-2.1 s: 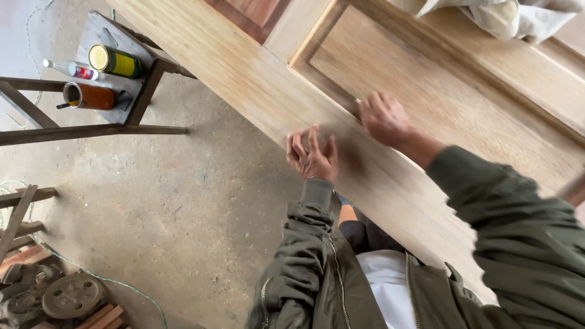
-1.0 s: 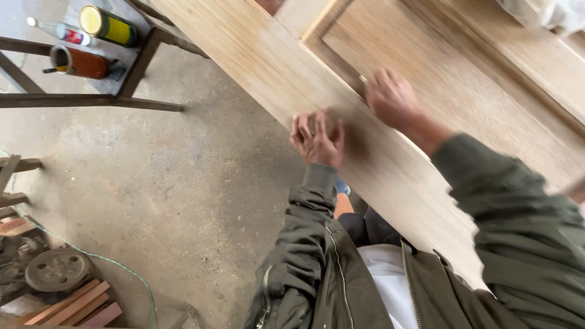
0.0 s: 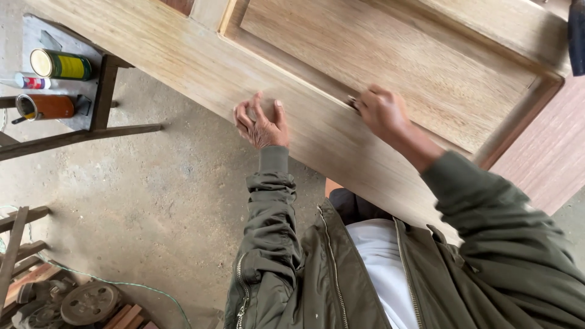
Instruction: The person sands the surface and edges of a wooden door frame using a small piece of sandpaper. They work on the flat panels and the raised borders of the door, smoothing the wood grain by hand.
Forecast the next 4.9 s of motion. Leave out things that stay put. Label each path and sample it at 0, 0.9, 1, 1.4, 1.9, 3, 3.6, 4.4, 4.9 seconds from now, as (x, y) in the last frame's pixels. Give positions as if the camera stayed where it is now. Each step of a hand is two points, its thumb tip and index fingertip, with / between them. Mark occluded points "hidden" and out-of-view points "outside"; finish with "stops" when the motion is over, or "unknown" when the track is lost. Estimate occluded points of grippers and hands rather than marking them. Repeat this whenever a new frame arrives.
small folded piece of sandpaper: (353, 101) (323, 85) (360, 105) (238, 37) (299, 73) (329, 84) (289, 69) (425, 144) (363, 108)
right hand: (359, 103)/(362, 104) (327, 87)/(334, 87) (367, 109)/(374, 112) (249, 34)/(256, 43) (304, 74)/(312, 77) (332, 84)/(342, 85) (291, 70)/(297, 70) (428, 145)/(434, 147) (366, 109)/(371, 111)

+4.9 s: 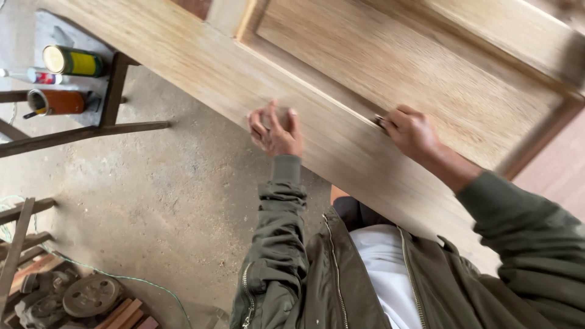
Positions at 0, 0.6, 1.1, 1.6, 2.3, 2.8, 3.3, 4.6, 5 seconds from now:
small folded piece of sandpaper: (379, 121) (301, 77) (255, 48) (434, 145) (395, 122) (297, 65) (328, 84) (339, 87) (467, 163)
left hand: (289, 110)/(273, 102) (288, 116)/(267, 105) (291, 117)/(269, 106) (289, 116)/(272, 104) (286, 116)/(270, 107) (284, 115)/(266, 106) (285, 119)/(269, 108) (287, 112)/(274, 101) (358, 100)/(345, 70)
right hand: (382, 122)/(387, 124) (303, 74)/(314, 81) (266, 51)/(271, 54) (441, 148)/(445, 151) (398, 130)/(407, 129) (302, 74)/(307, 74) (332, 93)/(340, 94) (339, 89)/(346, 90) (479, 172)/(476, 170)

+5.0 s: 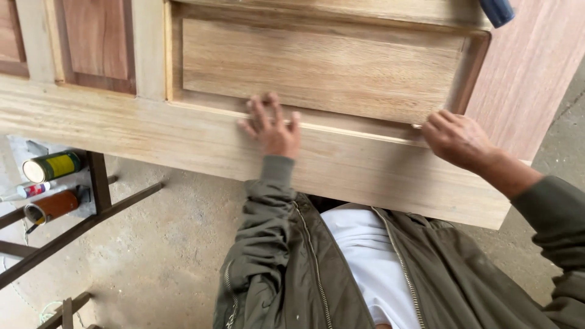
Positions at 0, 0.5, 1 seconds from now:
small folded piece of sandpaper: (418, 127) (367, 117) (263, 102)
left hand: (295, 112)/(272, 91) (262, 125)/(244, 108) (209, 134)/(187, 122)
right hand: (431, 131)/(428, 130) (375, 118)/(378, 117) (269, 99)/(277, 104)

